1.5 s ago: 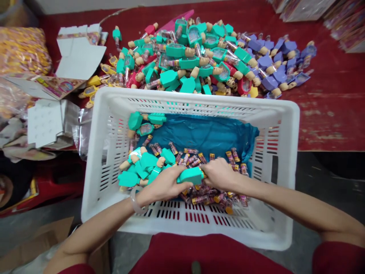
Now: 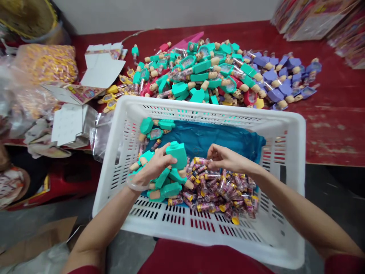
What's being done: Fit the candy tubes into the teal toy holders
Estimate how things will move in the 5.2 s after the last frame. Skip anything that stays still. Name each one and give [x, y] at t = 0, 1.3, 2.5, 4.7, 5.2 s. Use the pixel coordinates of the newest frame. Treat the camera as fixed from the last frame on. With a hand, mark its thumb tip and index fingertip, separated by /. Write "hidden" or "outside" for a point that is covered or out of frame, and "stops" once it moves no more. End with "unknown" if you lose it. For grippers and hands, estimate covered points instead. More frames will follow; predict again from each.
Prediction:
teal toy holder: [177, 155] [195, 185] hidden hidden hidden
left hand: [177, 158]/[179, 154] [201, 193]/[197, 184] [170, 105]/[173, 100] [191, 187]/[189, 177] [188, 182]/[194, 174]
right hand: [207, 165]/[203, 156] [211, 189]/[211, 189] [235, 165]/[236, 164] [203, 176]/[199, 172] [201, 179]/[196, 174]

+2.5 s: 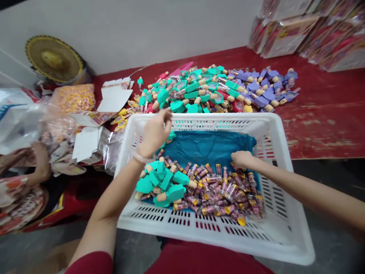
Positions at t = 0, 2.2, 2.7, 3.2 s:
teal toy holder: hidden [190, 175] [192, 179] [195, 157]
candy tube with yellow cap: hidden [206, 178] [203, 178] [211, 155]
left hand: [168, 118]/[170, 114] [192, 186]/[191, 179] [190, 183]/[195, 175] [175, 163]/[171, 143]
right hand: [235, 167]/[236, 166] [205, 179]/[201, 175] [203, 181]/[198, 177] [211, 154]/[210, 151]

